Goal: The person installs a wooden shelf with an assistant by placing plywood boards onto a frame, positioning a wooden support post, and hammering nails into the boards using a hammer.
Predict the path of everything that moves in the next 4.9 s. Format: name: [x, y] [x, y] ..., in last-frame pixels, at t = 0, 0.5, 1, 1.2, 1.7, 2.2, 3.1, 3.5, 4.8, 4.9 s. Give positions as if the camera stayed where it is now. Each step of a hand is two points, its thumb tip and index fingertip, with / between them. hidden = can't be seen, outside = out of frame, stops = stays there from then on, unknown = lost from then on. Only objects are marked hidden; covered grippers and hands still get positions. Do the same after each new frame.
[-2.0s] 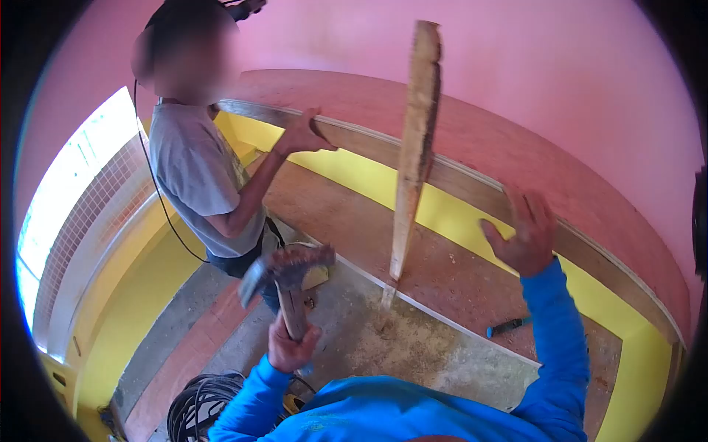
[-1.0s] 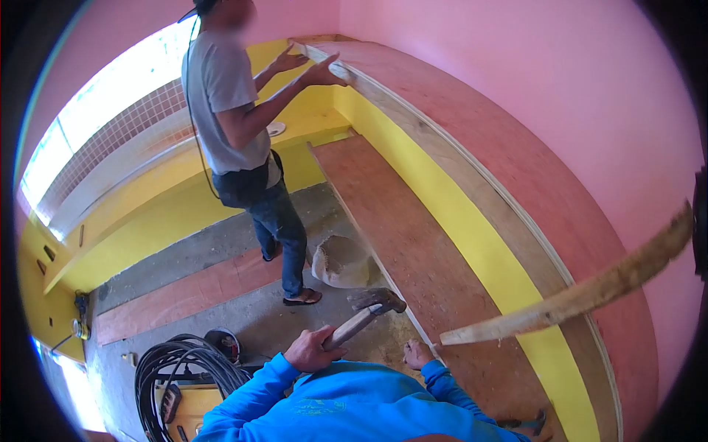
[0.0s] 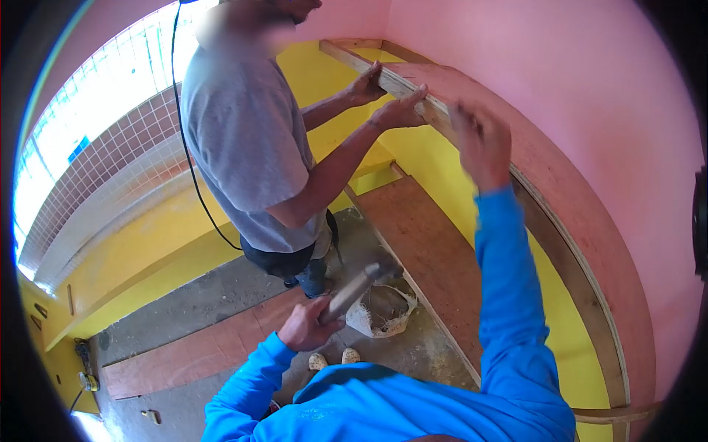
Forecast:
claw hammer with wooden handle: [347, 296] [367, 37] [367, 36] [367, 40] [371, 18] [368, 25] [375, 0] [333, 25] outside [332, 15]
left hand: [340, 325]/[333, 309] [345, 77]/[348, 35] [358, 58]/[360, 34] [355, 55]/[361, 35] [360, 45]/[363, 33] [359, 45]/[364, 23] [361, 30]/[366, 22] [381, 7]/outside outside outside
right hand: [454, 114]/[455, 113] [403, 58]/[405, 59] [391, 60]/[395, 61] [392, 62]/[396, 61] [391, 63]/[395, 63] [408, 79]/[410, 79] [408, 75]/[409, 76] [412, 86]/[414, 84] stops

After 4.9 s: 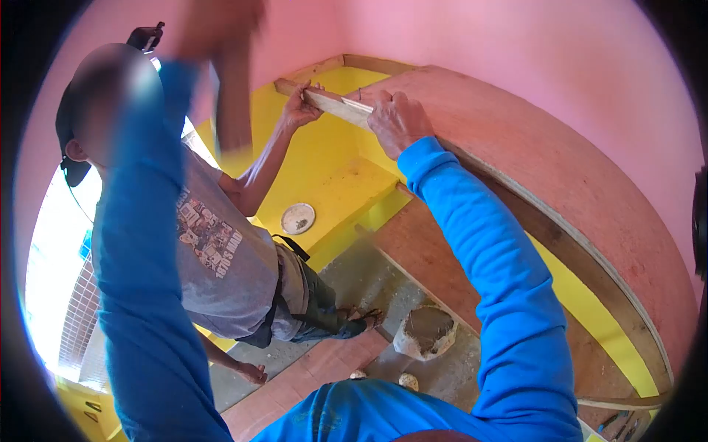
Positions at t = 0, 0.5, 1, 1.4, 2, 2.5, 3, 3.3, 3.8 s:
claw hammer with wooden handle: [232, 77] [287, 49] [283, 47] [253, 32] [291, 67] [269, 149] [286, 154] [312, 127] [361, 46]
left hand: [276, 18]/[277, 0] [291, 56]/[293, 22] outside [279, 55]/[279, 31] [289, 107]/[294, 85] [261, 206]/[255, 159] [284, 206]/[271, 168] [310, 169]/[297, 139] [354, 64]/[356, 44]
right hand: [385, 118]/[388, 115] [388, 117]/[389, 114] [384, 116]/[385, 112] [384, 119]/[385, 115] [379, 118]/[382, 112] [414, 91]/[442, 80] [473, 55]/[480, 64] [450, 55]/[448, 62] [437, 56]/[441, 60]

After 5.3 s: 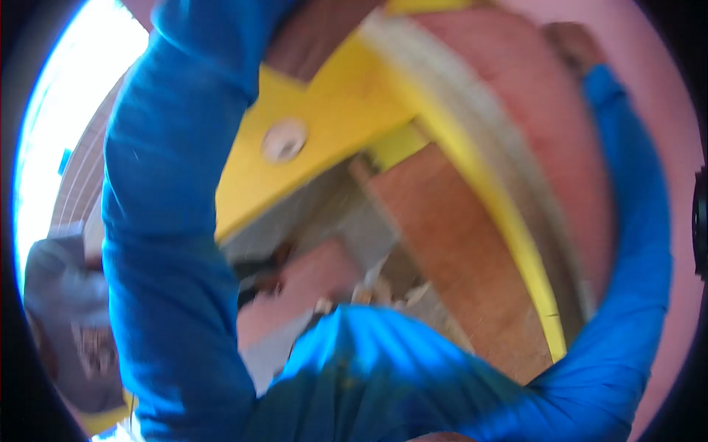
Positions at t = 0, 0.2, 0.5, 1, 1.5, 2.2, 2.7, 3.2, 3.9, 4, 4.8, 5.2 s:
claw hammer with wooden handle: hidden [252, 134] [208, 140] [235, 105] [252, 38] [244, 43] [240, 45] outside outside outside outside hidden

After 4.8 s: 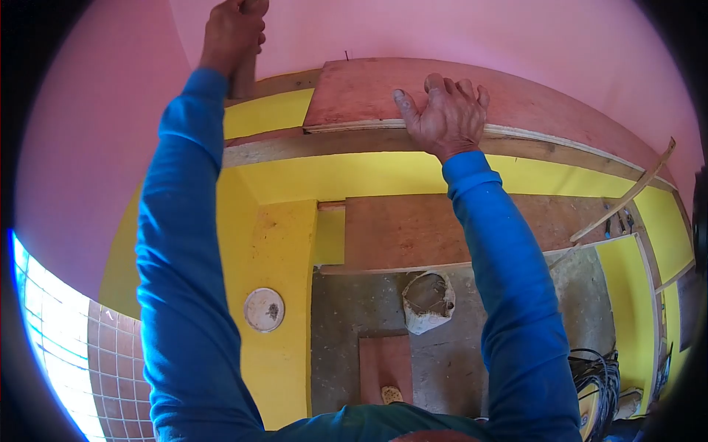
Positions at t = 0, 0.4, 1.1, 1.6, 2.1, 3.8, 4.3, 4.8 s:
claw hammer with wooden handle: [250, 28] [257, 12] [306, 44] [305, 47] [302, 44] outside outside [426, 432]
left hand: [268, 13]/[262, 1] [260, 19]/[255, 2] [290, 50]/[292, 36] [290, 48]/[289, 33] [284, 47]/[287, 28] [226, 440]/[245, 441] outside [442, 439]/[432, 437]
right hand: [399, 95]/[431, 89] [400, 93]/[433, 90] [403, 93]/[437, 96] [404, 92]/[436, 95] [405, 92]/[437, 95] [412, 369]/[416, 353] outside [473, 437]/[476, 435]

